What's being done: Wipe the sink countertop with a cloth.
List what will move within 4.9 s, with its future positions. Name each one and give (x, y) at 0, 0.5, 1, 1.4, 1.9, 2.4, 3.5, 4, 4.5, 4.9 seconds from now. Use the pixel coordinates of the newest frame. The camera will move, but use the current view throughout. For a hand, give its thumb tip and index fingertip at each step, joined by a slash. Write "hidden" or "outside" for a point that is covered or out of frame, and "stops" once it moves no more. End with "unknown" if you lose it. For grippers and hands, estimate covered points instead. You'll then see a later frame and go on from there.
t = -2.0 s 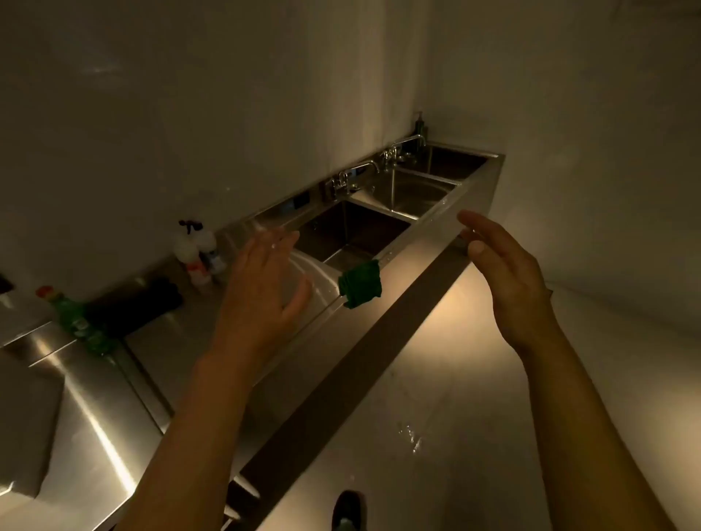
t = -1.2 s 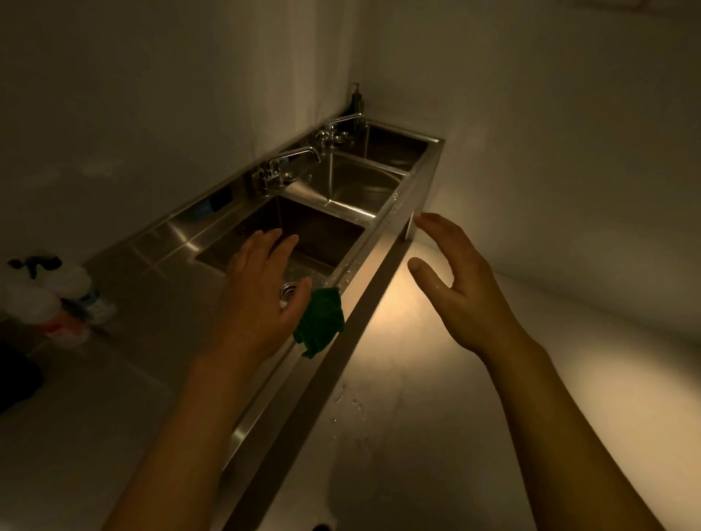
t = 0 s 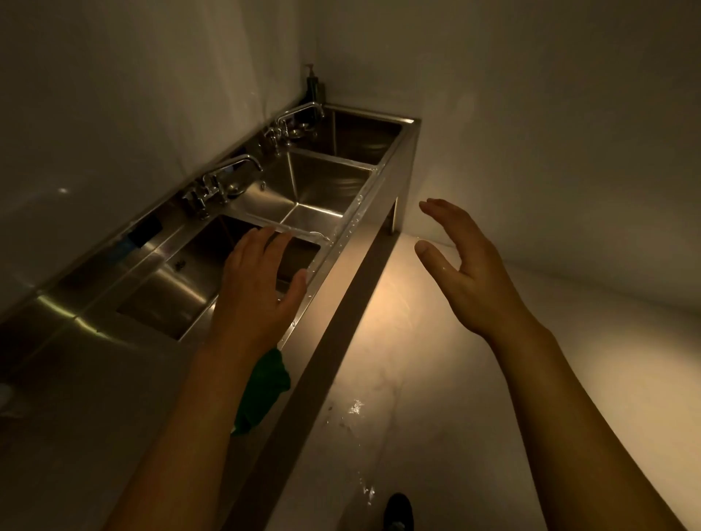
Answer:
green cloth: (262, 390) (262, 390) (262, 390) (262, 390) (262, 390) (262, 390) (250, 379) (256, 366) (280, 330) (301, 294)
left hand: (303, 272)/(287, 232) (304, 248)/(286, 221) (240, 239)/(221, 223) (177, 236)/(154, 224) (132, 324)/(93, 325) (161, 384)/(115, 386) (250, 417)/(212, 421) (247, 420)/(216, 420) (266, 381)/(238, 384) (297, 333)/(272, 327)
right hand: (420, 240)/(426, 202) (446, 194)/(444, 165) (321, 180)/(313, 158) (243, 173)/(231, 156) (176, 236)/(152, 223) (181, 312)/(156, 311) (271, 396)/(228, 397) (273, 383)/(236, 385) (298, 344)/(263, 344) (314, 303)/(288, 304)

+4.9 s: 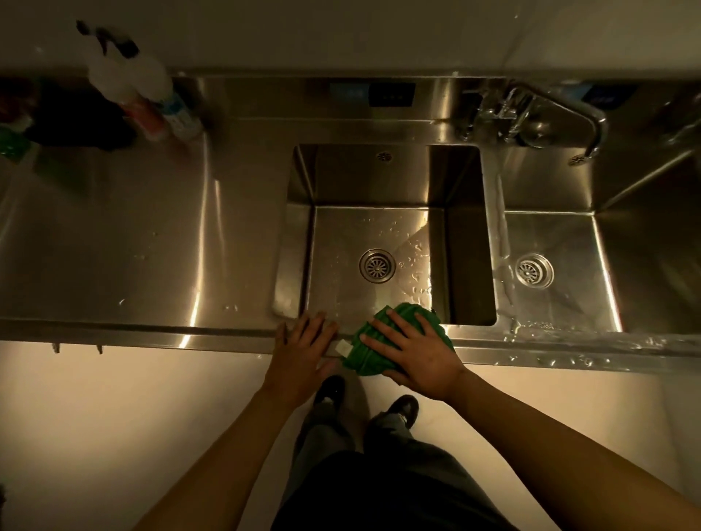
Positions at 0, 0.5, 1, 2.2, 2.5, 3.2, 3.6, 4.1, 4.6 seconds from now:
green cloth: (395, 339) (486, 342) (492, 346) (500, 313) (499, 308) (489, 252) (491, 238) (489, 248) (477, 182)
left hand: (336, 363)/(334, 326) (410, 360)/(401, 319) (413, 355)/(407, 315) (425, 336)/(427, 308) (431, 336)/(432, 308) (490, 355)/(500, 319) (505, 359)/(516, 323) stops
right hand: (384, 370)/(367, 334) (470, 374)/(454, 337) (474, 377)/(456, 338) (472, 319)/(497, 282) (472, 315)/(494, 284) (481, 265)/(482, 238) (487, 248)/(481, 224) (489, 260)/(482, 234) (476, 187)/(475, 169)

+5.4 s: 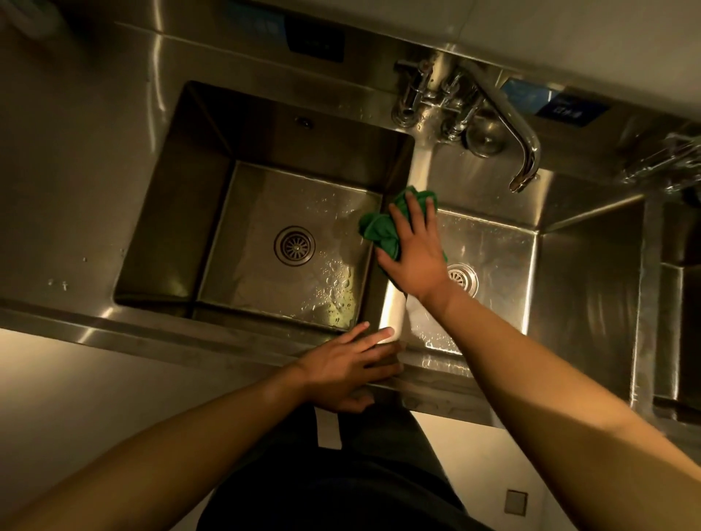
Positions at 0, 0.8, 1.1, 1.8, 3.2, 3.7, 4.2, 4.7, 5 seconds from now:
green cloth: (395, 224) (374, 257) (301, 202) (218, 61) (350, 102) (348, 107) (274, 93) (214, 78) (202, 90)
left hand: (369, 392)/(396, 359) (289, 332)/(306, 288) (232, 258)/(242, 212) (196, 129)/(182, 91) (281, 128)/(282, 82) (286, 131)/(291, 86) (204, 134)/(197, 91) (152, 168)/(133, 127) (145, 172)/(127, 128)
right hand: (378, 251)/(396, 210) (360, 273)/(371, 236) (294, 218)/(308, 179) (216, 76)/(223, 36) (340, 123)/(349, 87) (333, 116)/(347, 91) (258, 107)/(264, 76) (199, 97)/(198, 61) (190, 108)/(185, 70)

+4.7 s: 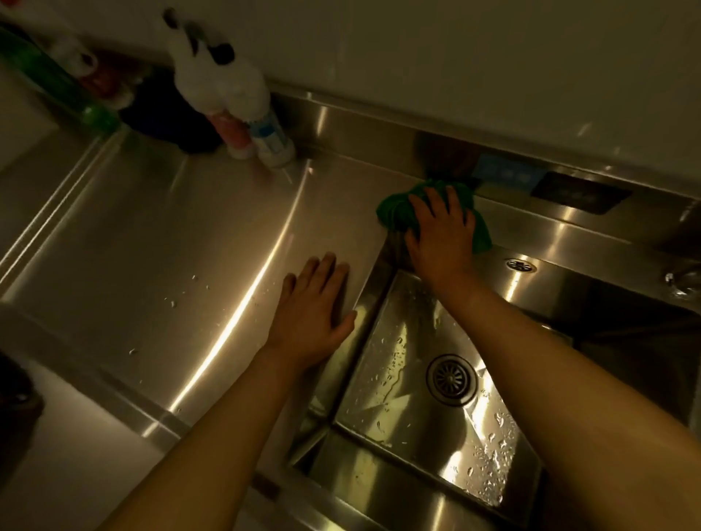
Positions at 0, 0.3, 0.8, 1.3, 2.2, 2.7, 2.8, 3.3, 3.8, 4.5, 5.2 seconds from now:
green cloth: (429, 215) (418, 229) (369, 304) (377, 290) (365, 310) (389, 267) (387, 271) (356, 350) (375, 381) (368, 487) (381, 468)
left hand: (354, 310)/(342, 262) (349, 317)/(341, 267) (349, 317)/(355, 266) (344, 307)/(355, 270) (344, 310)/(355, 270) (345, 309)/(352, 270) (345, 309)/(352, 270) (342, 310)/(355, 269) (341, 310)/(356, 272) (333, 483)/(343, 448) (366, 488)/(349, 479)
right hand: (409, 232)/(416, 197) (401, 245)/(405, 208) (369, 314)/(388, 285) (374, 292)/(390, 272) (368, 310)/(377, 297) (386, 272)/(394, 265) (387, 277)/(395, 272) (354, 347)/(356, 341) (389, 371)/(372, 367) (366, 490)/(356, 473) (370, 468)/(375, 454)

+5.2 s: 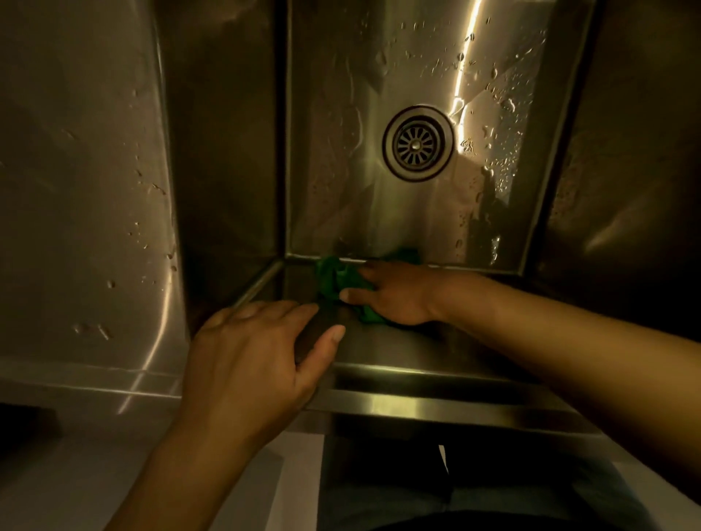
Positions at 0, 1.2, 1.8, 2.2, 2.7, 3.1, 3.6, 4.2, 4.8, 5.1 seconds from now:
green cloth: (355, 285) (451, 293) (485, 308) (600, 236) (597, 200) (596, 137) (697, 78) (589, 165) (659, 183) (601, 194)
left hand: (330, 329)/(312, 319) (389, 322)/(373, 314) (486, 331)/(440, 331) (580, 354)/(508, 344) (675, 372)/(596, 273) outside/(668, 275) outside/(660, 270) outside/(634, 292) outside/(625, 333) (633, 333)/(571, 297)
right hand: (339, 293)/(344, 272) (443, 294)/(446, 276) (490, 315)/(473, 287) (571, 311)/(546, 275) (579, 266)/(549, 231) (587, 194)/(563, 167) (664, 190)/(627, 132) (578, 216)/(568, 189) (664, 255)/(620, 224) (630, 231)/(545, 210)

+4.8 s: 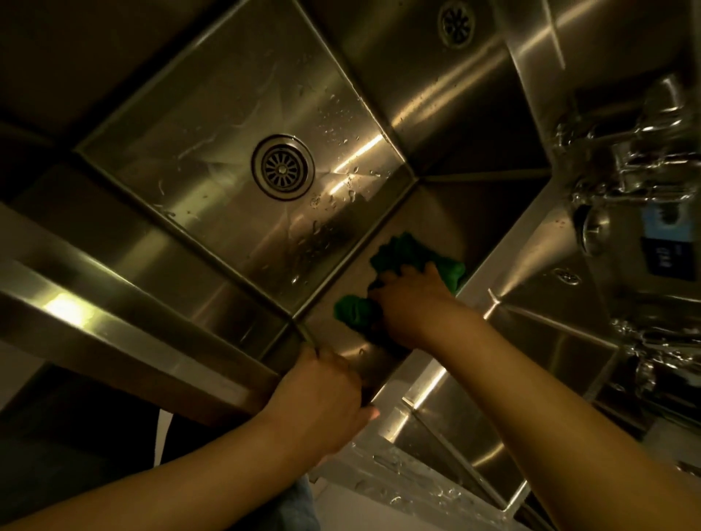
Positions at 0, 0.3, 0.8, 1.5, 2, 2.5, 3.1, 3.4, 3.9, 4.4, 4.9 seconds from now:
green cloth: (396, 282) (371, 268) (376, 46) (366, 21) (431, 112) (450, 104) (275, 17) (262, 35) (258, 55) (177, 166) (297, 79)
left hand: (375, 403)/(337, 369) (344, 355)/(322, 323) (331, 151)/(329, 123) (228, 21)/outside (214, 42)/(223, 8) (232, 43)/(252, 10) (221, 36)/(212, 2) (197, 39)/(194, 28) (198, 47)/(198, 34) (190, 49)/(169, 36) (187, 58)/(183, 34)
right hand: (379, 326)/(370, 298) (373, 299)/(338, 261) (377, 110)/(334, 36) (355, 69)/(331, 21) (417, 140)/(399, 110) (438, 137)/(416, 94) (238, 60)/(269, 11) (256, 75)/(285, 38) (196, 50)/(238, 12) (154, 213)/(141, 145) (269, 101)/(291, 44)

